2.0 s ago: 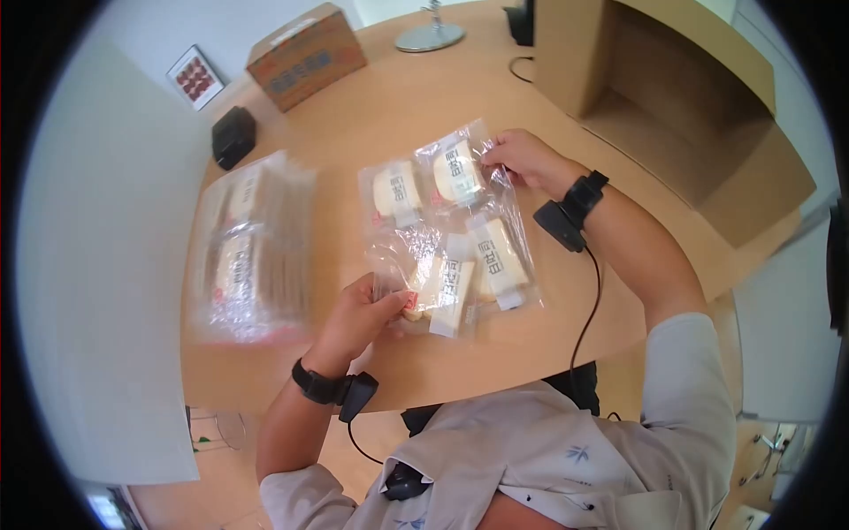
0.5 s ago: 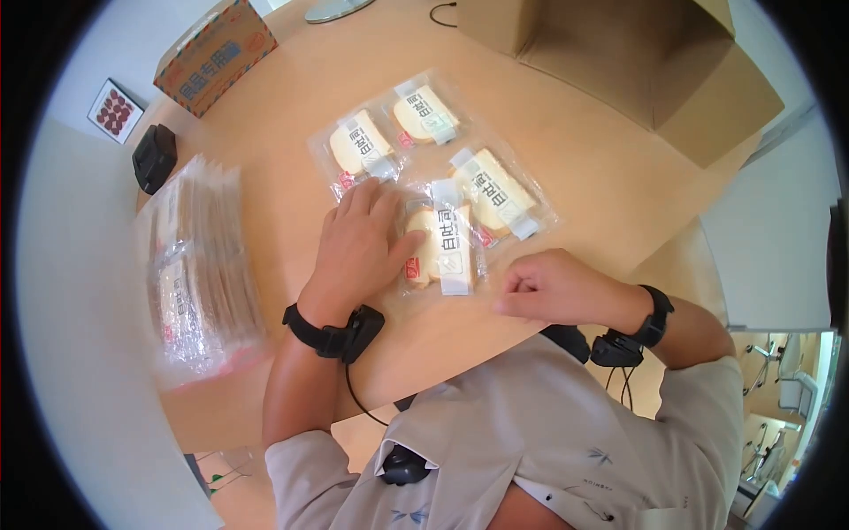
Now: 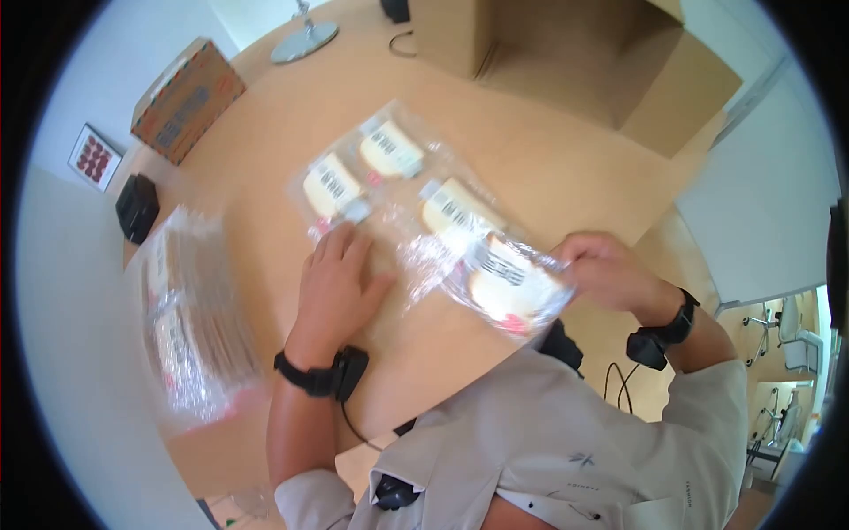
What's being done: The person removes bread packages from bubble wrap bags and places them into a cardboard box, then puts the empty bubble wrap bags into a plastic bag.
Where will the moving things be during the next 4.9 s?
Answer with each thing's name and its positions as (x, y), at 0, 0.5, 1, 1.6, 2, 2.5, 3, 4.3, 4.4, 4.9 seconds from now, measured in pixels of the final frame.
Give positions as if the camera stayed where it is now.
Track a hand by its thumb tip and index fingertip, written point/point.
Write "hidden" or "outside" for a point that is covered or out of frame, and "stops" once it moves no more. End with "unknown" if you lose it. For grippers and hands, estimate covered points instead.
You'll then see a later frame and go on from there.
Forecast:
wrapped white bread slice: (512, 281) (538, 61) (521, 58) (520, 51) stops
wrapped white bread slice: (459, 217) (459, 217) (459, 217) (459, 217) (459, 217) (462, 221) (537, 265) (532, 102) (563, 72) (590, 69)
left hand: (385, 276)/(366, 238) (386, 275)/(368, 234) (383, 274)/(368, 231) (380, 272)/(367, 233) (454, 300)/(452, 261) (447, 299)/(452, 271) (444, 303)/(442, 274) (443, 227)/(449, 212) (446, 246)/(455, 238) (442, 261)/(450, 259)
right hand: (560, 265)/(564, 273) (569, 38)/(566, 41) (535, 68)/(541, 58) (532, 77)/(528, 67) (561, 238)/(550, 223) (525, 257)/(527, 250) (598, 257)/(598, 269) (562, 137)/(551, 135) (583, 95)/(575, 96) (588, 72)/(584, 72)

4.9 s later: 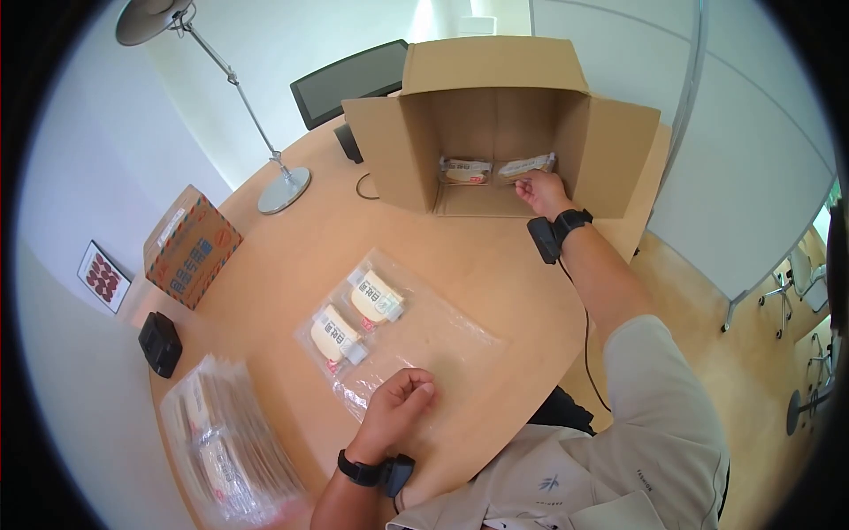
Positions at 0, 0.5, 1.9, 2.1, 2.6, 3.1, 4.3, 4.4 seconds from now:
wrapped white bread slice: (336, 335) (336, 335) (336, 335) (345, 347) (399, 377) (506, 341) (463, 162) (464, 163)
clear plastic wrap bag: (398, 343) (399, 346) (383, 349) (375, 350) (401, 353) stops
left hand: (427, 386)/(435, 382) (429, 387)/(434, 379) (409, 396)/(406, 392) (396, 396)/(392, 384) (363, 391)/(344, 372) (370, 397)/(349, 373) (360, 398)/(342, 365) (360, 399)/(343, 366)
right hand: (525, 171)/(522, 171) (519, 198)/(519, 200) (385, 357)/(389, 351) (379, 351)/(393, 344) (443, 381)/(440, 373) (549, 323)/(538, 321) (486, 168)/(487, 164) (486, 162)/(485, 157)

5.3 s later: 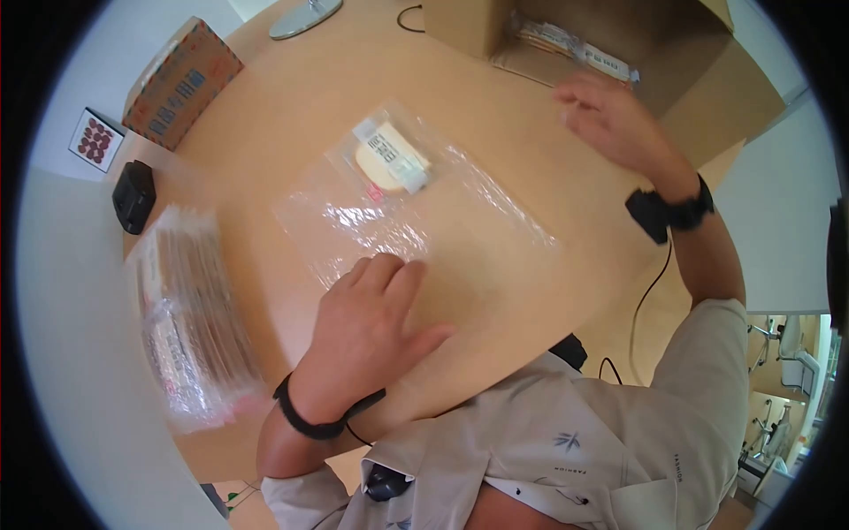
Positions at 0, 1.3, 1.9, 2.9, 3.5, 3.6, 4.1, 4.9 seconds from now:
wrapped white bread slice: (389, 158) (389, 158) (383, 173) (603, 24) (621, 60) (622, 69) stops
clear plastic wrap bag: (414, 223) (401, 242) (406, 237) (424, 241) (424, 241) (424, 241) (403, 251) (380, 343)
left hand: (430, 324)/(419, 264) (427, 288)/(426, 286) (357, 250)/(340, 216) (358, 261)/(332, 223) (357, 260)/(333, 220) (354, 261)/(333, 219) (382, 304)/(373, 258) (159, 431)/(162, 423)
right hand: (572, 111)/(560, 87) (467, 308)/(454, 287) (393, 210)/(420, 158) (628, 37)/(626, 26) (590, 69)/(589, 59) (592, 73)/(591, 61) (491, 265)/(456, 226) (156, 255)/(168, 258)

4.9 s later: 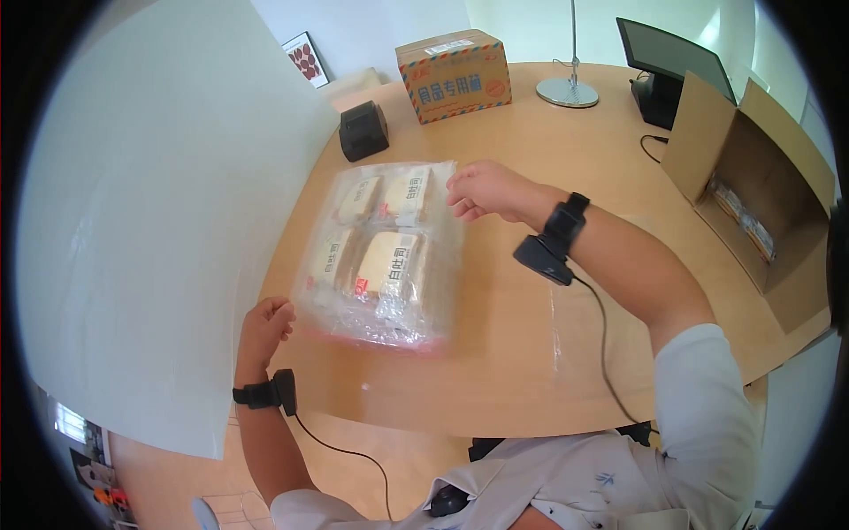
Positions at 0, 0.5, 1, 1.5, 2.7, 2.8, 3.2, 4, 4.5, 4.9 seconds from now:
clear plastic wrap bag: (375, 238) (377, 245) (377, 243) (372, 242) (428, 243) (434, 246) (437, 245) (448, 251) (455, 249) (464, 250)
wrapped white bread slice: (390, 265) (390, 265) (393, 266) (396, 267) (445, 257) (447, 260) (462, 260) (491, 266) (493, 275) (502, 281)
wrapped bread slice with green sachet: (330, 257) (330, 257) (331, 261) (335, 264) (382, 255) (384, 259) (403, 268) (421, 281) (424, 283) (426, 287)
wrapped white bread slice: (357, 196) (357, 196) (355, 199) (358, 201) (391, 188) (389, 186) (396, 198) (412, 202) (418, 203) (425, 206)
wrapped white bread slice: (406, 192) (406, 192) (403, 191) (407, 191) (443, 172) (445, 175) (448, 182) (465, 183) (473, 187) (483, 191)
left hand: (288, 307)/(291, 305) (291, 296)/(294, 300) (271, 280)/(281, 282) (305, 281)/(313, 286) (325, 285)/(331, 288) (323, 287)/(328, 296) (339, 294)/(349, 313) (361, 197)/(365, 194) (371, 177)/(377, 170) (418, 151)/(421, 139)
right hand: (450, 186)/(449, 196) (431, 179)/(440, 185) (433, 174)/(439, 170) (425, 176)/(425, 182) (472, 156)/(474, 167) (479, 177)/(486, 186) (483, 169)/(486, 168) (512, 175)/(526, 161) (517, 159)/(521, 150) (515, 153)/(522, 136)

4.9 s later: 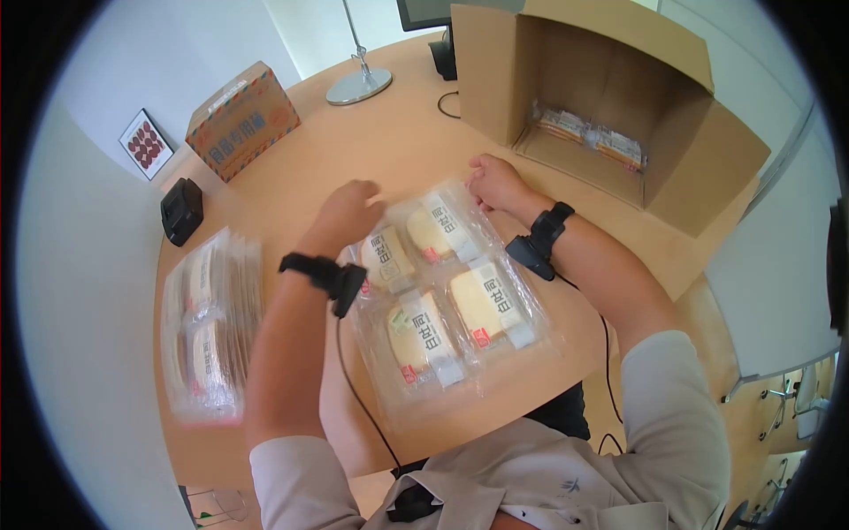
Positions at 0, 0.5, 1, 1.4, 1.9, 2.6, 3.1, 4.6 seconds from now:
wrapped white bread slice: (488, 303) (484, 313) (478, 322) (480, 303) (483, 288) (483, 286) (485, 298) (550, 367)
wrapped bread slice with green sachet: (419, 338) (413, 346) (405, 348) (412, 337) (416, 323) (417, 319) (422, 306) (422, 306)
left hand: (379, 204)/(373, 189) (438, 187)/(436, 189) (452, 185)/(453, 188) (424, 177)/(423, 171) (340, 325)/(327, 309) (356, 308)/(342, 279) (458, 361)/(457, 344) (466, 327)/(463, 327)
right hand: (470, 185)/(467, 166) (465, 181)/(459, 165) (468, 176)/(460, 165) (464, 172)/(458, 168) (461, 189)/(458, 189) (487, 233)/(483, 219) (545, 370)/(534, 359) (592, 386)/(592, 361)

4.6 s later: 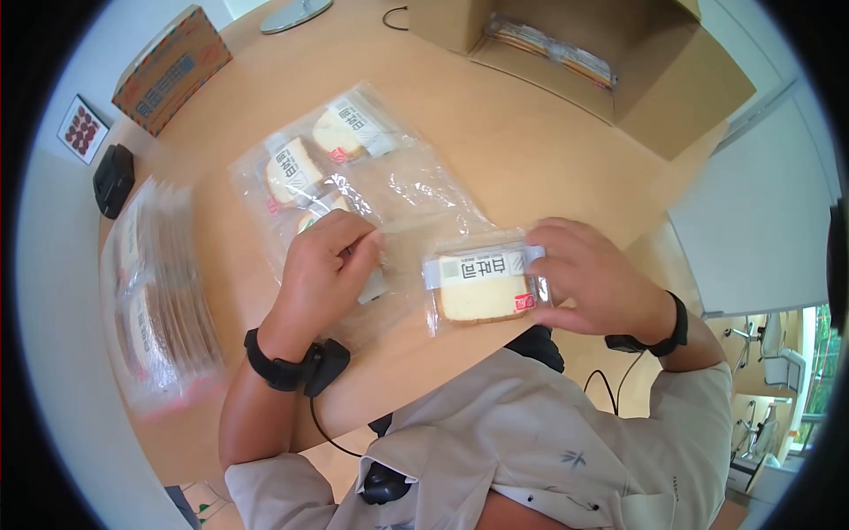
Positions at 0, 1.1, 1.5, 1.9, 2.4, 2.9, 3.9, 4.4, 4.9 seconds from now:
clear plastic wrap bag: (358, 212) (360, 188) (365, 187) (369, 193) (353, 208) (363, 207) stops
wrapped white bread slice: (483, 284) (586, 8) (582, 48) (583, 54) (583, 54) (583, 54) (583, 54) hidden hidden
wrapped bread slice with green sachet: (326, 225) (326, 225) (326, 225) (326, 225) (326, 225) (357, 289) (585, 49) (592, 65) (592, 65)
left hand: (376, 239)/(375, 240) (378, 247)/(374, 249) (378, 242)/(375, 241) (381, 252)/(378, 241) (361, 247)/(361, 241) (292, 220)/(295, 219) (301, 230)/(300, 214) (304, 230)/(302, 215) (362, 284)/(351, 246)
right hand: (543, 308)/(540, 276) (603, 27)/(596, 17) (593, 73)/(595, 72) (586, 70)/(585, 67) (395, 327)/(385, 306) (417, 332)/(407, 320) (604, 42)/(607, 45) (541, 56)/(537, 41) (531, 74)/(527, 54)

